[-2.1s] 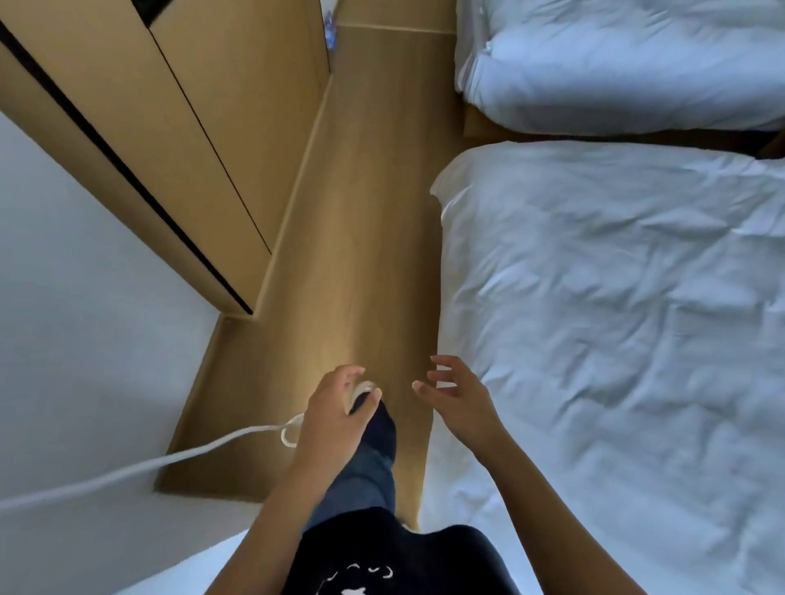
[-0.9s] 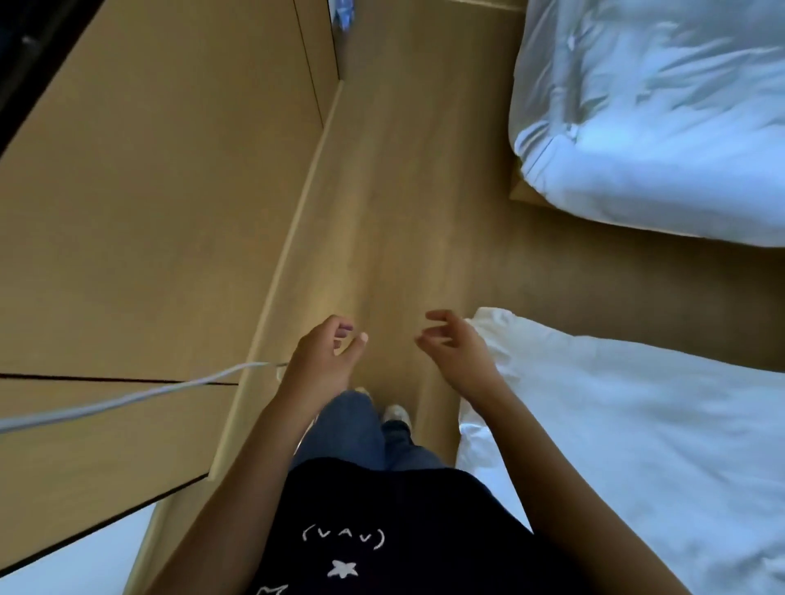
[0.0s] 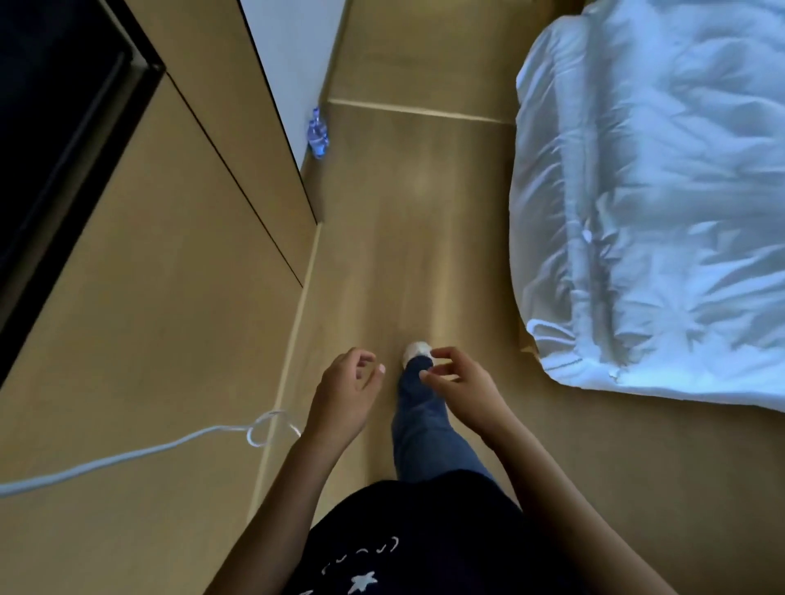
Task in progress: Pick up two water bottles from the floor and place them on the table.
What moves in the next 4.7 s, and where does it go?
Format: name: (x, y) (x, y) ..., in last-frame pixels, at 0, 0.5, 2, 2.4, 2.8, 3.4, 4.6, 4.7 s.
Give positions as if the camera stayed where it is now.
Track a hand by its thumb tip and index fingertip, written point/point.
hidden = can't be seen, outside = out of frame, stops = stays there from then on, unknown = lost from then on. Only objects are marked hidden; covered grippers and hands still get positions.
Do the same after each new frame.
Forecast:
left hand: (380, 363)/(377, 358) (386, 115)/(381, 117) outside outside outside (319, 55)/(316, 62) (321, 124)/(311, 123) (322, 122)/(313, 120)
right hand: (422, 368)/(429, 350) (412, 96)/(417, 94) outside outside outside (327, 39)/(320, 40) (323, 122)/(314, 112) (324, 120)/(315, 110)

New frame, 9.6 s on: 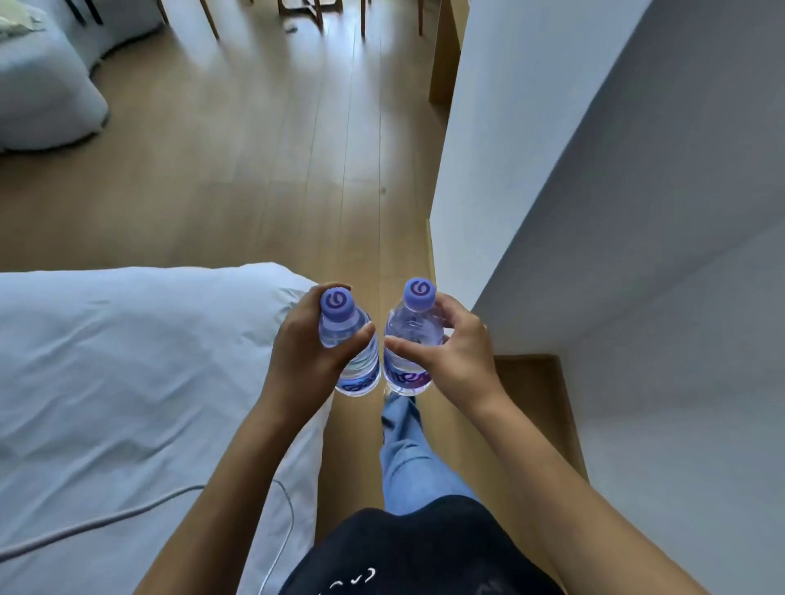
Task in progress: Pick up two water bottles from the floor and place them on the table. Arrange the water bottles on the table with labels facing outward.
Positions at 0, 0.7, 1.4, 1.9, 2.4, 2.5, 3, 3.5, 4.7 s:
clear water bottle with blue cap: (348, 342) (336, 43) outside outside outside outside outside outside outside
clear water bottle with blue cap: (412, 337) (373, 27) outside outside outside outside outside outside outside
left hand: (369, 329)/(349, 298) (349, 45)/(338, 28) outside outside outside outside outside outside outside
right hand: (383, 343)/(409, 302) (359, 48)/(378, 26) outside outside outside outside outside outside outside

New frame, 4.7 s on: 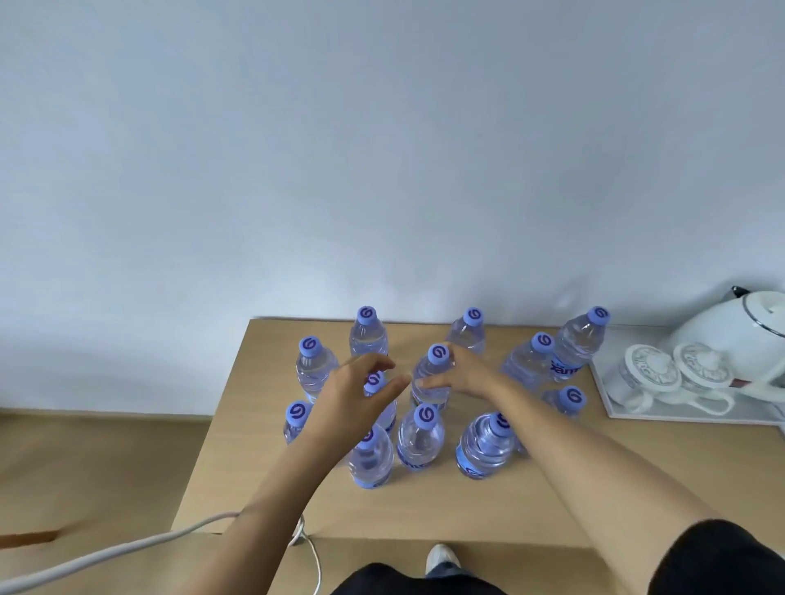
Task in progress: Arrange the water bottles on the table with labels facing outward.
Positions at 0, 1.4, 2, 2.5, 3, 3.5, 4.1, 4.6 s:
clear water bottle with blue cap: (432, 375) outside outside outside outside outside (415, 72) (305, 170)
left hand: (406, 373)/(396, 369) (493, 62)/outside (493, 56)/outside (526, 84)/(459, 29) (499, 120)/(434, 47) (528, 126)/(460, 85) (485, 174)/(424, 142) (351, 239)/(318, 204)
right hand: (416, 384)/(428, 370) outside outside outside outside outside outside (269, 109)/(274, 97)

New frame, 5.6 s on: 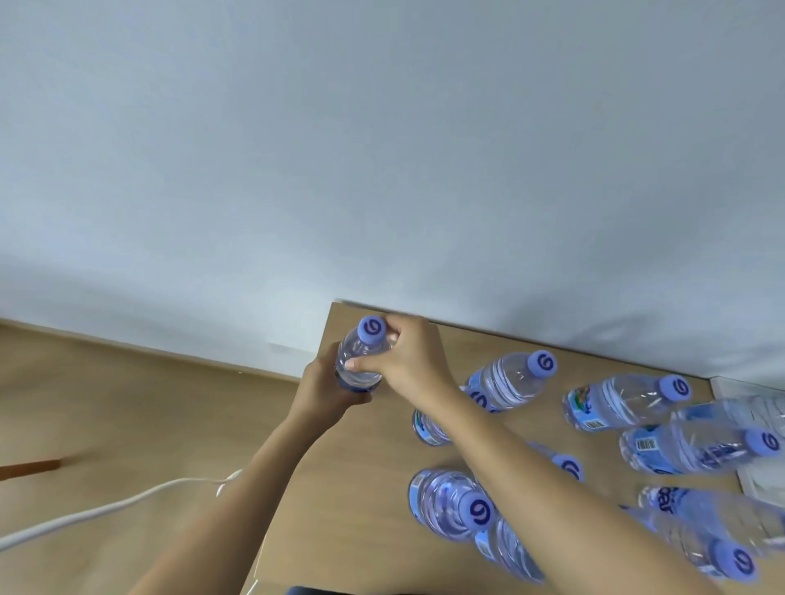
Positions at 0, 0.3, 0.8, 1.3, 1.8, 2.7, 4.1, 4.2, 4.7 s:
clear water bottle with blue cap: (362, 355) (354, 340) (363, 292) (364, 284) (366, 295) stops
clear water bottle with blue cap: (438, 422) (438, 422) (438, 422) (438, 422) (438, 422) (464, 388) (560, 282) (551, 273) (551, 273)
left hand: (369, 399)/(358, 356) (367, 380)/(355, 339) (367, 337)/(356, 303) (369, 328)/(356, 297) (383, 392)/(370, 355) (444, 446)/(453, 384) (571, 407)/(562, 335) (579, 399)/(558, 328) (581, 398)/(547, 319)
right hand: (344, 365)/(360, 341) (340, 351)/(353, 322) (350, 301)/(363, 270) (351, 295)/(381, 275) (411, 342)/(421, 326) (469, 331)/(472, 352) (601, 205)/(592, 183) (577, 190)/(575, 181) (576, 209)/(586, 194)

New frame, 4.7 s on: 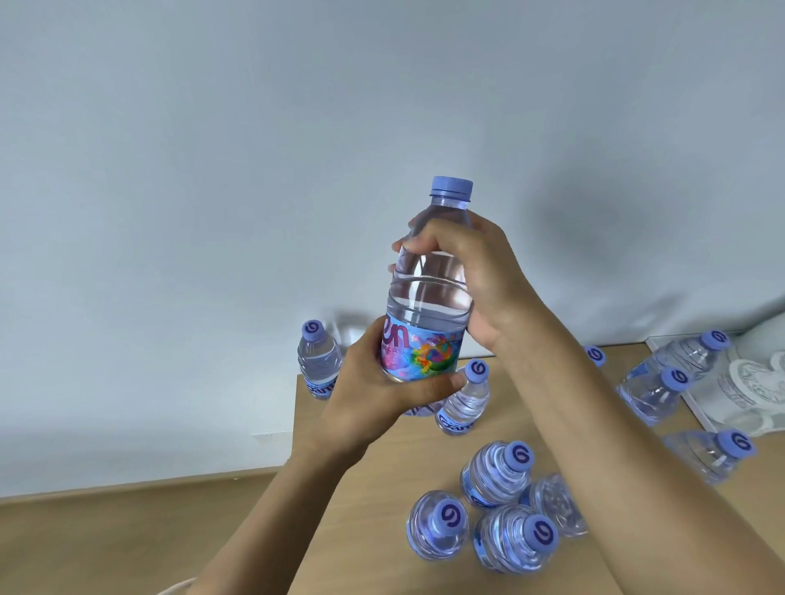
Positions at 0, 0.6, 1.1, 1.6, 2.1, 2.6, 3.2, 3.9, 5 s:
clear water bottle with blue cap: (430, 296) (417, 285) (411, 275) (418, 269) (412, 270) (396, 285) (371, 368) (361, 402) (357, 351)
left hand: (462, 382)/(434, 331) (455, 368)/(420, 319) (448, 364)/(424, 320) (447, 372)/(428, 327) (447, 365)/(411, 317) (425, 371)/(405, 334) (394, 428)/(376, 383) (386, 441)/(358, 407) (370, 389)/(354, 390)
right hand: (409, 251)/(414, 239) (383, 246)/(403, 229) (387, 231)/(397, 216) (408, 239)/(399, 208) (386, 231)/(401, 219) (383, 223)/(386, 235) (362, 356)/(367, 345) (351, 410)/(354, 379) (350, 356)/(370, 333)

